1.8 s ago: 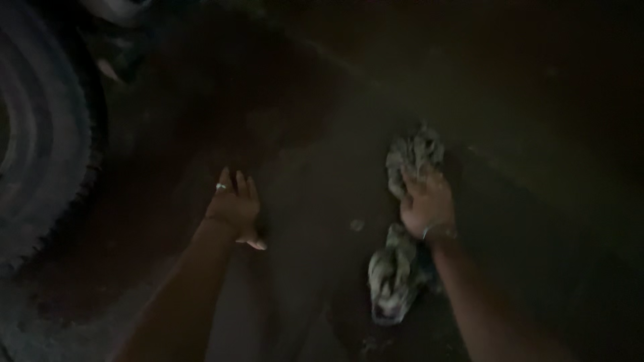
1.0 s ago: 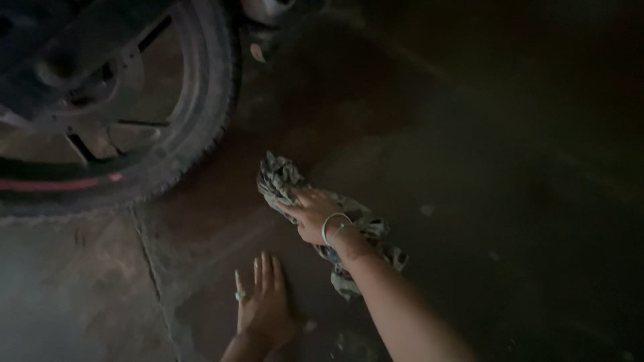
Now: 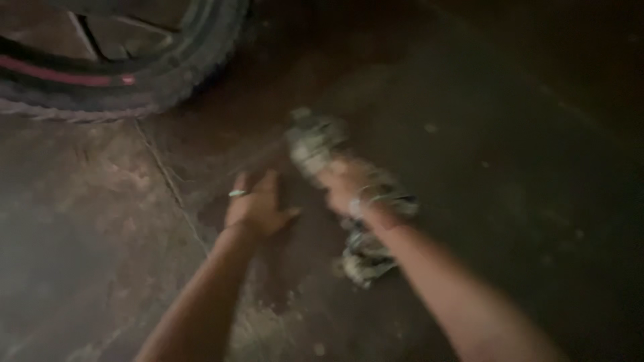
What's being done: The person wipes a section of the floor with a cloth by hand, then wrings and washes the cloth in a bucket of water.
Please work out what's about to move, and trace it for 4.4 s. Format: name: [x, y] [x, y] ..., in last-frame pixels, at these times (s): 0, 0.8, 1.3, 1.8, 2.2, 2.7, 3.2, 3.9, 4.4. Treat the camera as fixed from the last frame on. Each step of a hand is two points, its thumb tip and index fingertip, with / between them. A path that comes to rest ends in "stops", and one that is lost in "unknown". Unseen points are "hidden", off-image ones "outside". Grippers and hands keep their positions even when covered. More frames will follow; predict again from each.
checked cleaning cloth: [350, 196] [412, 174] [348, 210] [353, 235] [474, 214] [386, 257] [392, 237] [520, 252] [411, 244]
left hand: [297, 213]/[269, 174] [305, 255]/[270, 190] [306, 257]/[272, 193] [341, 264]/[306, 205] [372, 269]/[324, 244] [322, 236]/[312, 222] [345, 257]/[317, 203] [354, 256]/[320, 204] [358, 265]/[323, 206]
right hand: [338, 192]/[324, 176] [416, 158]/[418, 130] [332, 206]/[317, 177] [350, 210]/[334, 182] [488, 204]/[502, 184] [388, 261]/[371, 228] [405, 214]/[397, 182] [535, 248]/[566, 248] [416, 236]/[397, 203]

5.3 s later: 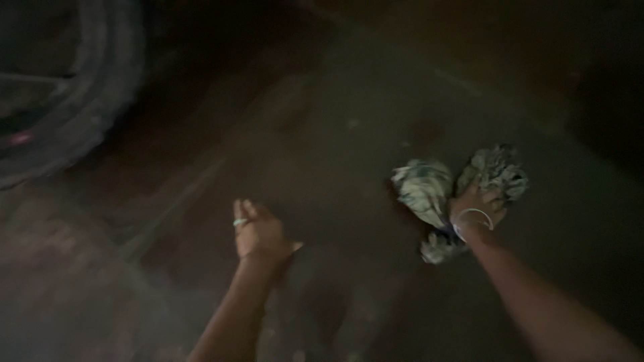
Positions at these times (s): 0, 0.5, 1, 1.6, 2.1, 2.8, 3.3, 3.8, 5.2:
checked cleaning cloth: [453, 199] [310, 268] [435, 194] [339, 225] [388, 194] [259, 223] [313, 213] [257, 214] [207, 341]
left hand: [301, 245]/[261, 206] [294, 245]/[262, 210] [305, 244]/[264, 198] [311, 255]/[270, 212] [209, 288]/[175, 235] [176, 303]/[144, 242] [173, 298]/[144, 240] [183, 299]/[146, 244] [143, 311]/[105, 299]
right hand: [452, 198]/[483, 177] [321, 270]/[299, 244] [446, 185]/[454, 164] [333, 217]/[309, 194] [395, 177]/[392, 155] [243, 245]/[213, 212] [305, 191]/[300, 175] [228, 222]/[205, 192] outside/[175, 318]

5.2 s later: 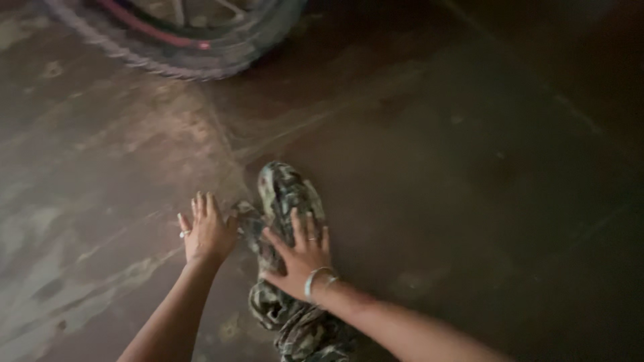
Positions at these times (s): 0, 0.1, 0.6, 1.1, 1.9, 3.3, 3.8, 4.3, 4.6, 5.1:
checked cleaning cloth: [290, 261] [289, 256] [416, 192] [420, 213] [472, 190] [458, 271] [445, 305] [477, 288] [362, 245] [358, 222]
left hand: [234, 215]/[206, 193] [236, 212]/[211, 192] [303, 189]/[287, 164] [307, 192]/[295, 166] [343, 218]/[340, 187] [338, 223]/[318, 189] [350, 215]/[332, 181] [353, 220]/[340, 181] [334, 237]/[331, 205] [267, 239]/[254, 212]
right hand: [266, 273]/[266, 231] [274, 264]/[268, 225] [438, 182]/[453, 153] [417, 216]/[433, 175] [493, 184]/[523, 163] [494, 272]/[529, 274] [477, 317]/[509, 336] [488, 251]/[555, 249] [341, 243]/[350, 209] [376, 185]/[386, 165]

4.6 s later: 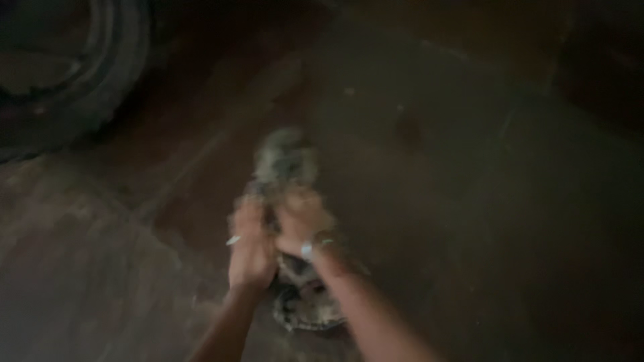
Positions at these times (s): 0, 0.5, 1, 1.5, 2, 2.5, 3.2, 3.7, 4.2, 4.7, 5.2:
checked cleaning cloth: [300, 231] [297, 213] [412, 212] [362, 247] [222, 237] [358, 250] [344, 262] [272, 278] [297, 303] [260, 297] [249, 287]
left hand: [267, 231]/[256, 202] [206, 254]/[186, 233] [201, 239]/[177, 215] [195, 257]/[170, 231] [178, 266]/[159, 235] [197, 265]/[184, 232] [227, 262]/[212, 232] [211, 275]/[198, 242] [147, 285]/[128, 257] [174, 296]/[138, 269] [155, 285]/[121, 256]
right hand: [279, 236]/[279, 201] [302, 173]/[307, 152] [434, 206]/[467, 197] [363, 233]/[395, 229] [221, 255]/[212, 211] [384, 240]/[410, 224] [347, 252]/[375, 249] [287, 290]/[289, 252] [323, 320]/[309, 275] [249, 282]/[237, 245] [237, 277]/[226, 242]

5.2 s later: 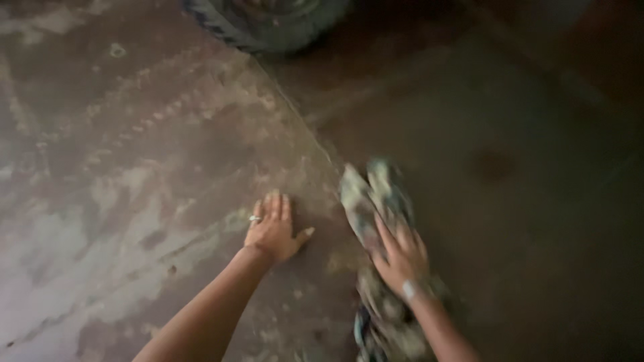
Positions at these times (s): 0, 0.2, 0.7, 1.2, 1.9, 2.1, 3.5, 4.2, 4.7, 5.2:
checked cleaning cloth: [390, 266] [413, 258] [358, 222] [368, 226] [338, 171] [336, 167] [320, 153] [293, 151] [299, 211] [199, 293]
left hand: [312, 231]/[284, 194] [292, 220]/[262, 177] [296, 231]/[267, 189] [285, 201]/[259, 165] [280, 189]/[254, 159] [280, 189]/[255, 159] [257, 158]/[233, 139] [248, 157]/[222, 137] [238, 163]/[221, 150] [36, 313]/[14, 228]
right hand: [377, 252]/[379, 216] [408, 291]/[411, 246] [335, 201]/[333, 169] [349, 223]/[358, 191] [309, 141]/[315, 117] [309, 134]/[315, 111] [298, 121]/[304, 103] [277, 144]/[279, 117] [280, 219]/[281, 185] [177, 232]/[168, 225]

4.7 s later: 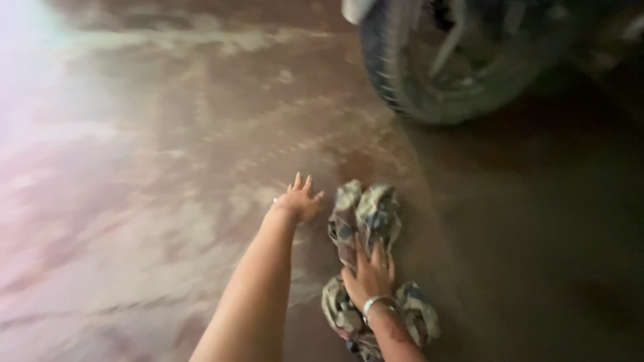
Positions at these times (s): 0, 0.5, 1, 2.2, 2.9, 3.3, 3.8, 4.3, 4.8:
checked cleaning cloth: [370, 266] [255, 324] outside hidden hidden hidden hidden hidden hidden
left hand: [323, 196]/[309, 177] [133, 310]/[142, 212] outside unknown
right hand: [347, 267]/[359, 232] [260, 254]/[252, 243] [65, 326]/[30, 283] unknown

